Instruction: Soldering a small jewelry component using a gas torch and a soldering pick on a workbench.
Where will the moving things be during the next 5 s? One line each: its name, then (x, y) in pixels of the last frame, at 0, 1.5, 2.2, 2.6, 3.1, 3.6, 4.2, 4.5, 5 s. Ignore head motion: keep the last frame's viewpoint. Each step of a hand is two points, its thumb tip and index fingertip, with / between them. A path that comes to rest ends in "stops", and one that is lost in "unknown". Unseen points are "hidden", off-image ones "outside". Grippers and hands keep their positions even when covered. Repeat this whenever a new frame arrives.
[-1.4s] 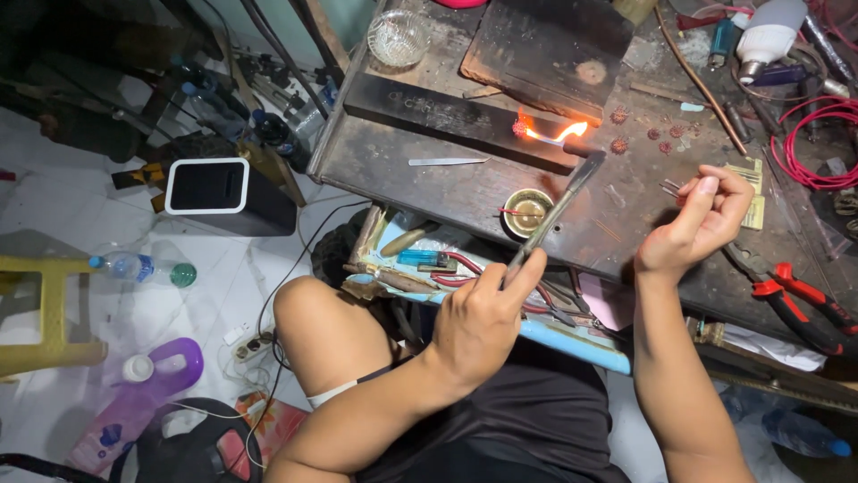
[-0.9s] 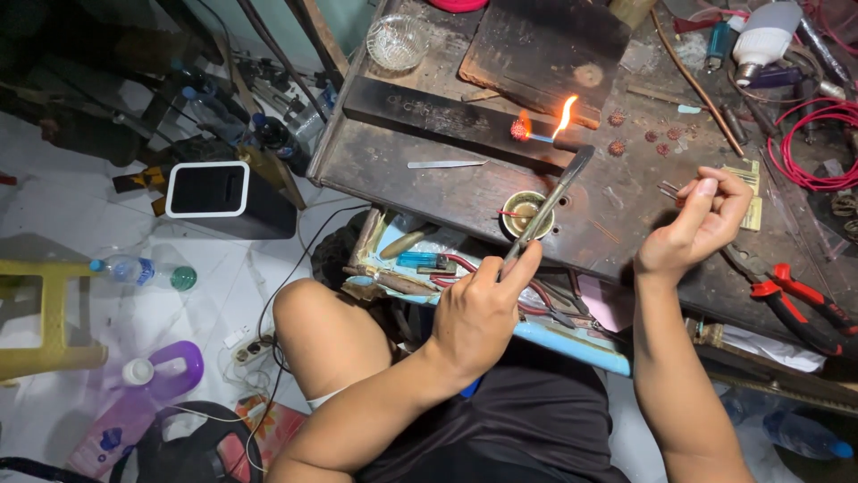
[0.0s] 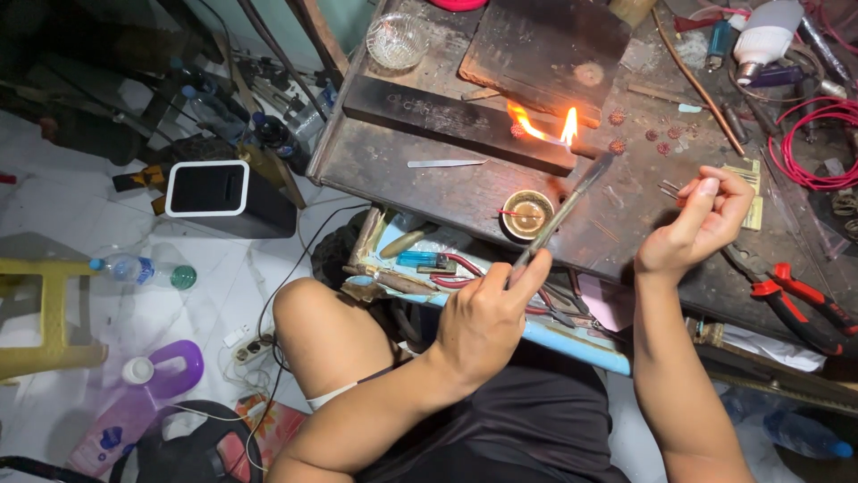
gas torch: (556, 221) (555, 221) (543, 214) (542, 213) (540, 211) (539, 210) (543, 211) (542, 209) (548, 217)
left hand: (504, 284)/(544, 256) (506, 287)/(545, 256) (493, 279)/(538, 242) (496, 281)/(538, 242) (492, 274)/(535, 238) (491, 277)/(536, 239) (494, 280)/(538, 242) (492, 274)/(536, 238) (499, 280)/(541, 249)

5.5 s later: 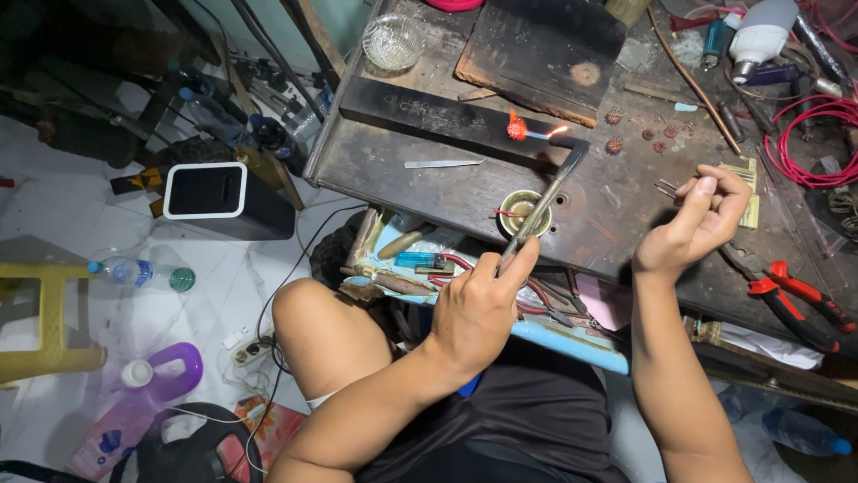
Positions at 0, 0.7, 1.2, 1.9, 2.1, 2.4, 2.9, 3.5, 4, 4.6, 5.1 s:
gas torch: (539, 212) (536, 209) (505, 194) hidden hidden hidden hidden hidden hidden hidden hidden
steel tweezers: (442, 162) (442, 162) (442, 162) (442, 162) (442, 162) (442, 162) (442, 162) (450, 166) (485, 115) (486, 114) (538, 75)
small round jewelry component: (516, 130) (516, 130) (516, 130) (516, 130) (516, 130) (516, 130) (516, 130) (516, 130) (516, 130) (516, 131) (566, 90)
left hand: (492, 276)/(535, 241) (488, 276)/(533, 240) (465, 259)/(493, 224) (309, 48)/(307, 58) (309, 61)/(320, 72) (323, 84)/(323, 82) (311, 106)/(310, 104) (431, 169)/(435, 163) (480, 116)/(478, 111) (483, 114)/(481, 118) (532, 72)/(522, 83)
right hand: (710, 182)/(699, 173) (710, 182)/(701, 173) (714, 183)/(702, 174) (717, 180)/(705, 170) (717, 179)/(705, 168) (708, 173)/(695, 165) (702, 172)/(691, 165) (704, 174)/(693, 167) (696, 174)/(684, 171) (692, 173)/(682, 168) (637, 169)/(649, 154)

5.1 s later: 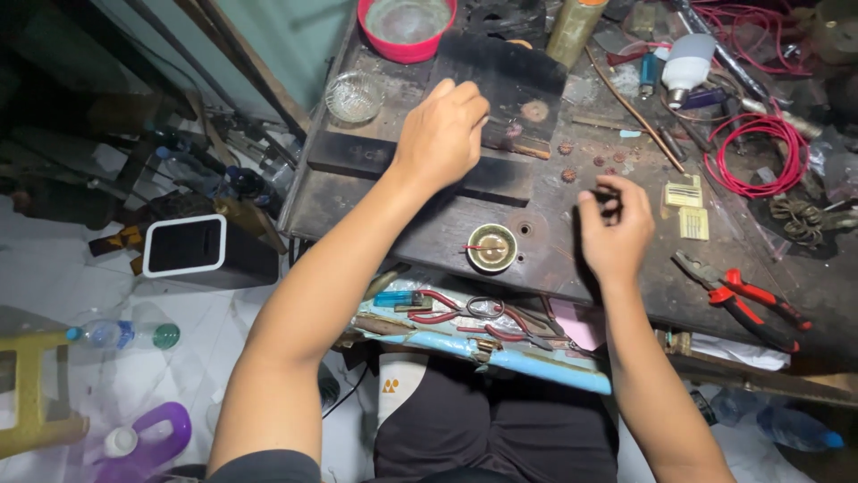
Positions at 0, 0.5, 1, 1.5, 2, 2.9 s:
steel tweezers: (485, 119) (536, 112) (546, 129) (555, 146) (549, 130) (552, 175)
small round jewelry component: (513, 130) (559, 124) (562, 138) (578, 161) (569, 149) (575, 187)
small round jewelry component: (568, 176) (569, 178) (578, 233) stops
left hand: (479, 117)/(471, 128) (518, 110)/(519, 119) (522, 114)/(526, 128) (549, 139)/(553, 147) (547, 151)/(544, 129) (549, 166)/(548, 170)
right hand: (589, 196)/(597, 180) (564, 182)/(574, 170) (565, 249)/(592, 216) (583, 235)/(603, 218) (587, 234)/(607, 223) (583, 242)/(602, 223)

